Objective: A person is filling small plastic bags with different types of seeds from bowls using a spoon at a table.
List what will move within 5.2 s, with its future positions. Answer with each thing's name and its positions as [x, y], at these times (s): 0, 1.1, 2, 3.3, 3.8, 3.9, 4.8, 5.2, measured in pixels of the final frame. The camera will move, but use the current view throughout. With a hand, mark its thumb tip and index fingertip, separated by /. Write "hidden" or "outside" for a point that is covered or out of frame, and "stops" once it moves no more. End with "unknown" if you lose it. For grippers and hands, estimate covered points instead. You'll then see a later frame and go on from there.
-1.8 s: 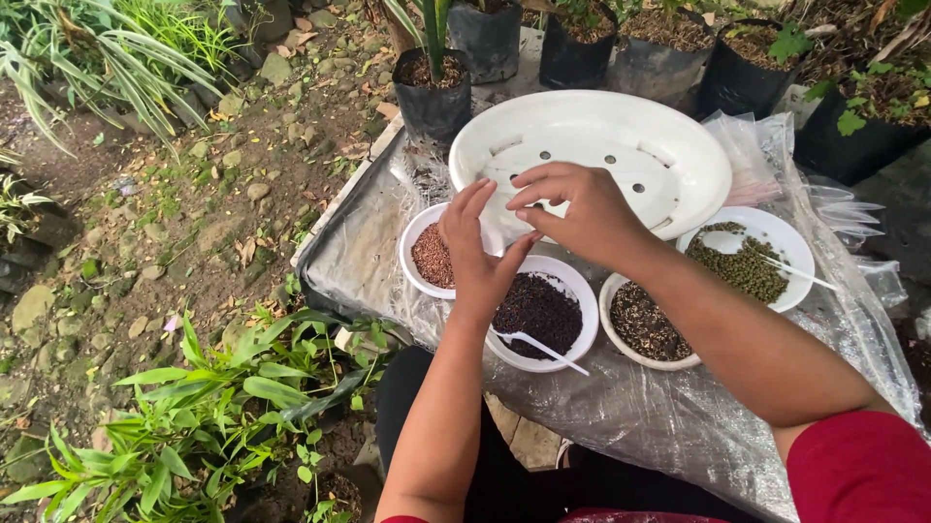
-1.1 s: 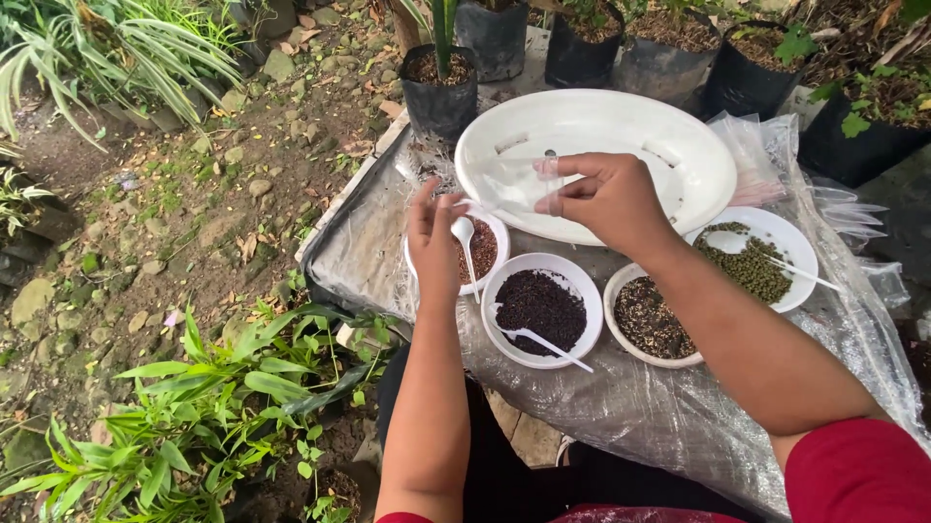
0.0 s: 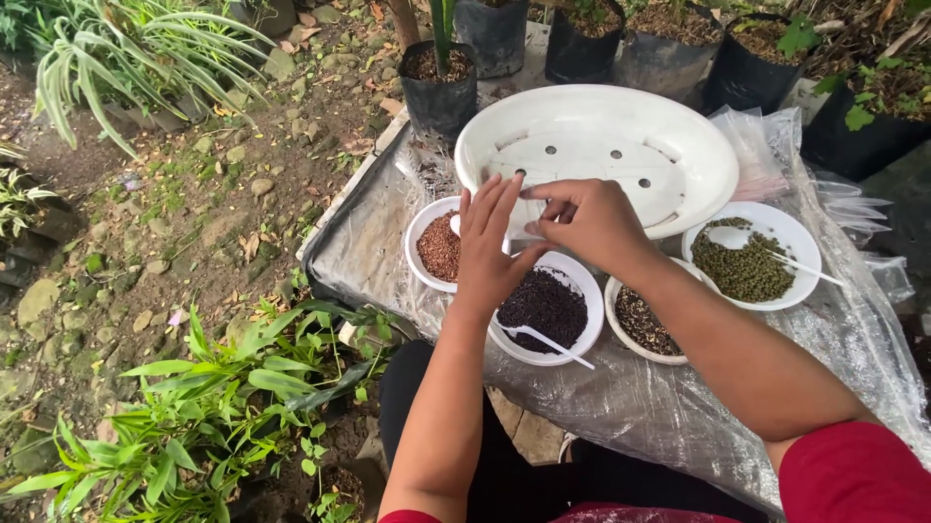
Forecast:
small clear plastic bag (black seeds): [524, 215] [494, 211] [494, 218] [506, 237] [502, 247] [505, 253] [506, 243] [477, 243]
white plastic spoon: [544, 340] [530, 319] [579, 298] [552, 303] [570, 296] [573, 288] [597, 258] [579, 292]
left hand: [558, 242]/[520, 177] [523, 226]/[479, 183] [525, 239]/[484, 188] [536, 258]/[507, 204] [530, 273]/[510, 214] [529, 278]/[516, 223] [531, 250]/[512, 207] [441, 228]/[483, 193]
right hand: [539, 227]/[529, 193] [554, 335]/[548, 326] [612, 309]/[596, 307] [573, 315]/[562, 308] [591, 312]/[580, 299] [599, 304]/[590, 291] [618, 278]/[607, 253] [594, 308]/[585, 300]

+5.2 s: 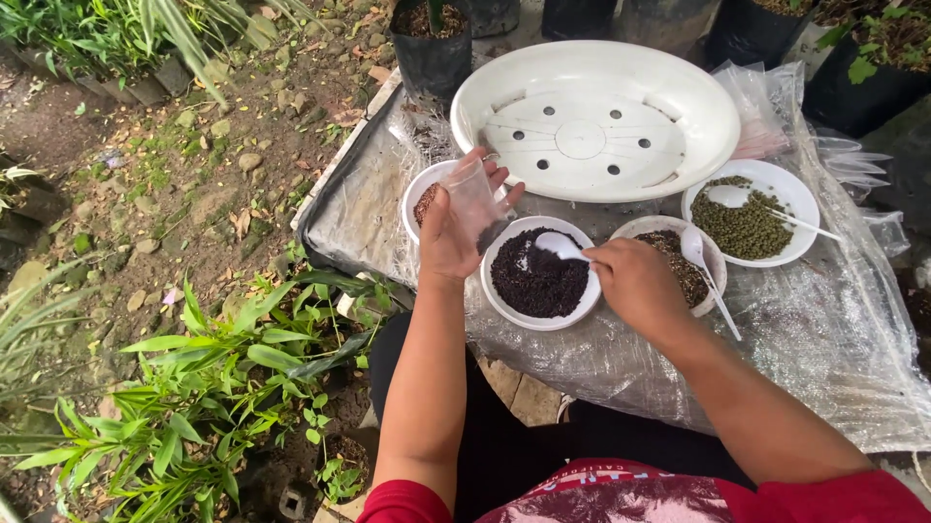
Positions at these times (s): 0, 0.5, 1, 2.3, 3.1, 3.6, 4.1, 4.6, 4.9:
small clear plastic bag (black seeds): [476, 203] [517, 221] [522, 206] [556, 200] [550, 179] [535, 201] [543, 207] [614, 141] [579, 180]
white plastic spoon: [577, 254] [592, 233] [591, 204] [569, 259] stops
left hand: [438, 188]/[481, 152] [533, 246]/[527, 194] [550, 223]/[527, 180] [536, 211]/[530, 192] [539, 216]/[532, 185] [535, 213]/[532, 206] [541, 215]/[536, 210] [497, 190]/[496, 176] [498, 186]/[497, 174]
right hand: [593, 270]/[583, 263] [615, 242]/[602, 236] [613, 222]/[600, 205] [544, 215]/[546, 209] [546, 207]/[553, 200] [543, 226]/[547, 216] [547, 216]/[547, 210] [598, 138]/[591, 130] [612, 186]/[586, 171]

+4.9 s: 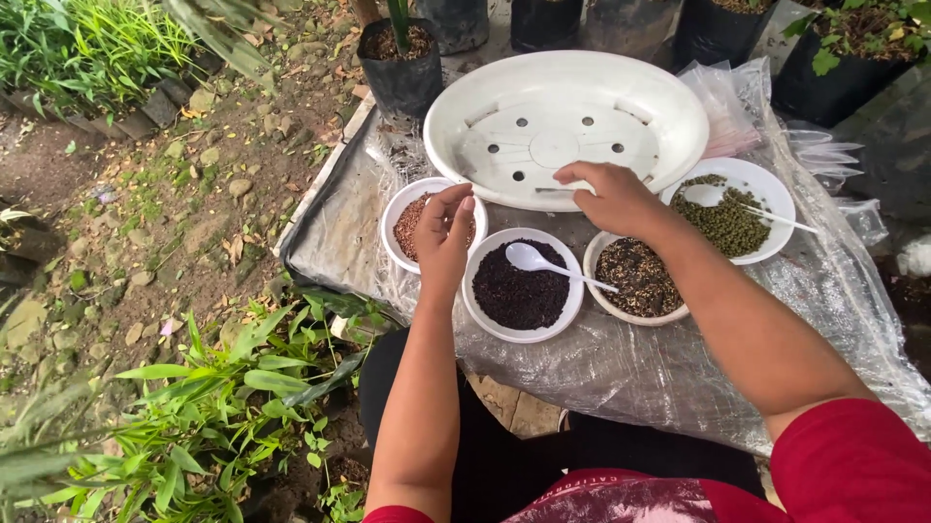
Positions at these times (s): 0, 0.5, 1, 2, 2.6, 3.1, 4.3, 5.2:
small clear plastic bag (mixed seeds): hidden hidden hidden hidden hidden hidden [641, 163] [587, 194]
left hand: [471, 203]/[468, 190] [518, 219]/[509, 192] [515, 215]/[506, 184] [479, 172]/[477, 153] [444, 142]/[442, 105] [436, 136]/[419, 88] [610, 211]/[611, 151] [620, 219]/[580, 155]
right hand: [583, 195]/[559, 181] [597, 177]/[598, 168] [598, 214]/[610, 203] [599, 212]/[612, 203] [597, 210]/[611, 202] [596, 213]/[607, 200] [641, 161]/[646, 116] [607, 188]/[583, 188]

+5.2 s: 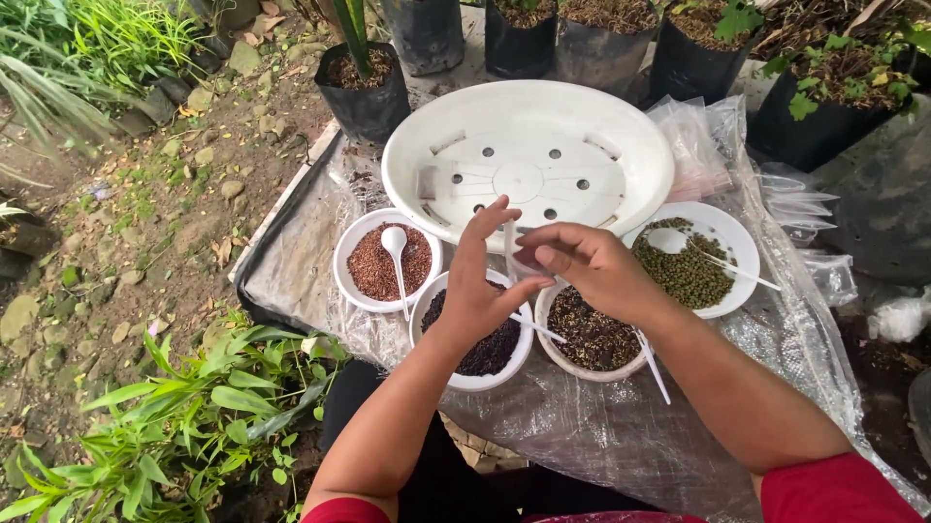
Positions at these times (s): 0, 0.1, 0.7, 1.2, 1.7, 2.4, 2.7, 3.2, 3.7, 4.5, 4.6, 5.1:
small clear plastic bag (mixed seeds): [519, 254] [517, 259] [526, 245] [539, 242] [535, 248] [529, 267] [525, 266] stops
left hand: [554, 282]/[511, 213] [558, 284]/[518, 222] [523, 261]/[511, 202] [564, 292]/[538, 213] [557, 271]/[530, 211] [556, 287]/[528, 230] [556, 284]/[518, 225] [555, 285]/[515, 223] stops
right hand: [538, 250]/[518, 245] [538, 256]/[522, 253] [551, 249]/[545, 237] [543, 247]/[550, 235] [531, 269]/[532, 246] [524, 279]/[508, 267] [542, 254]/[526, 252] [545, 249]/[530, 240] [543, 257]/[528, 240] stops

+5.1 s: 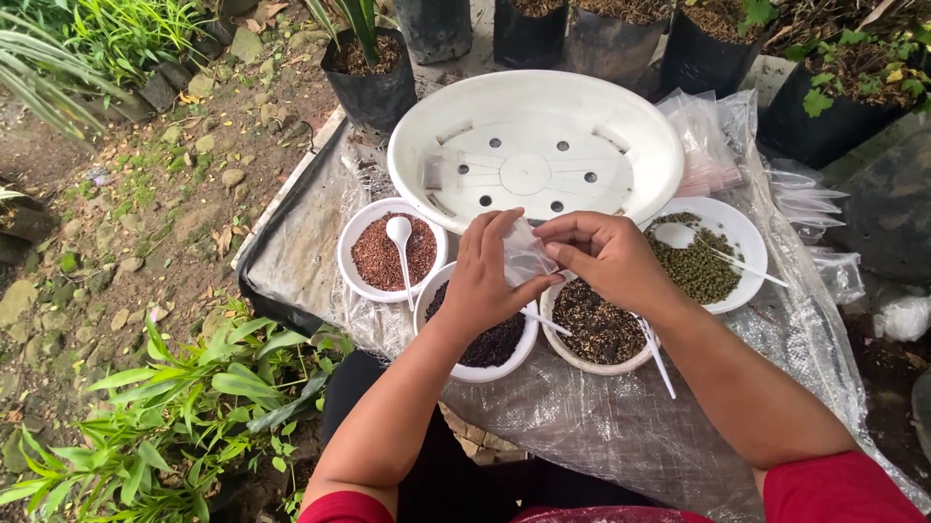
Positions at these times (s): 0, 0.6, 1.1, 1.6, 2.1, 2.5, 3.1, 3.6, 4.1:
left hand: [558, 281]/[519, 210] [557, 280]/[518, 210] [567, 287]/[533, 217] [566, 289]/[534, 218] [568, 290]/[540, 223] [550, 274]/[535, 217] [559, 265]/[533, 204] [566, 280]/[535, 211] [566, 288]/[546, 220]
right hand: [550, 251]/[536, 232] [548, 254]/[536, 234] [546, 257]/[538, 233] [545, 261]/[538, 243] [540, 269]/[547, 250] [543, 265]/[540, 237] [551, 246]/[538, 230] [549, 253]/[545, 221] [544, 264]/[535, 245]

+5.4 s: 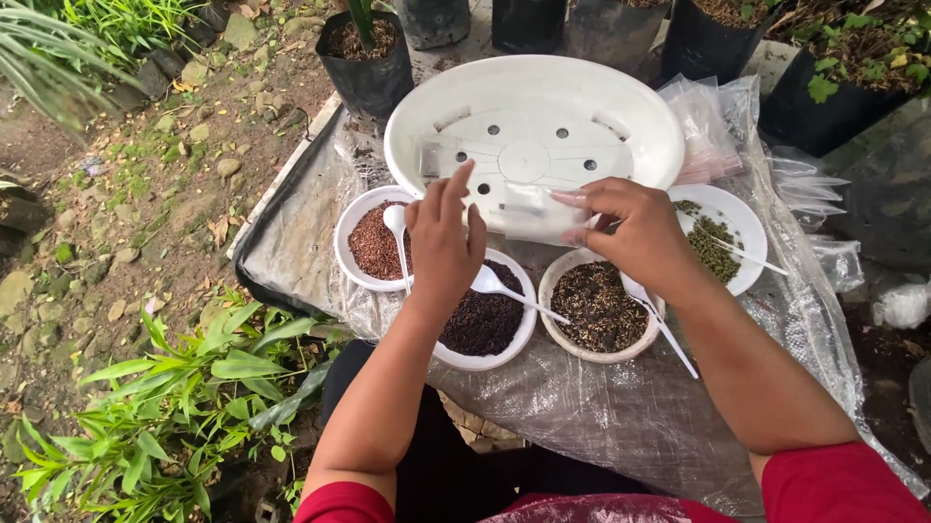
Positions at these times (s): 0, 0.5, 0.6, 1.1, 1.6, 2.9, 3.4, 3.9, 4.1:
white plastic spoon: [656, 320] [656, 320] [656, 320] [638, 308] [634, 346] [627, 323] [610, 326] [564, 317] [576, 312]
small clear plastic bag (mixed seeds): [535, 211] [542, 248] [541, 244] [537, 241] [528, 248] [552, 282] [560, 283] [560, 287] [559, 279]
left hand: [469, 211]/[471, 166] [563, 265]/[553, 208] [568, 267]/[551, 209] [560, 272]/[532, 210] [549, 277]/[525, 215] [569, 310]/[564, 252] [571, 308]/[570, 252] [573, 314]/[570, 259] [568, 308]/[567, 256]
right hand: [567, 234]/[568, 207] [559, 243]/[549, 236] [564, 235]/[549, 230] [648, 317]/[652, 310] [671, 339]/[650, 332] [640, 304]/[635, 297] [635, 297]/[627, 284] [600, 293]/[592, 284] [616, 286]/[602, 275]

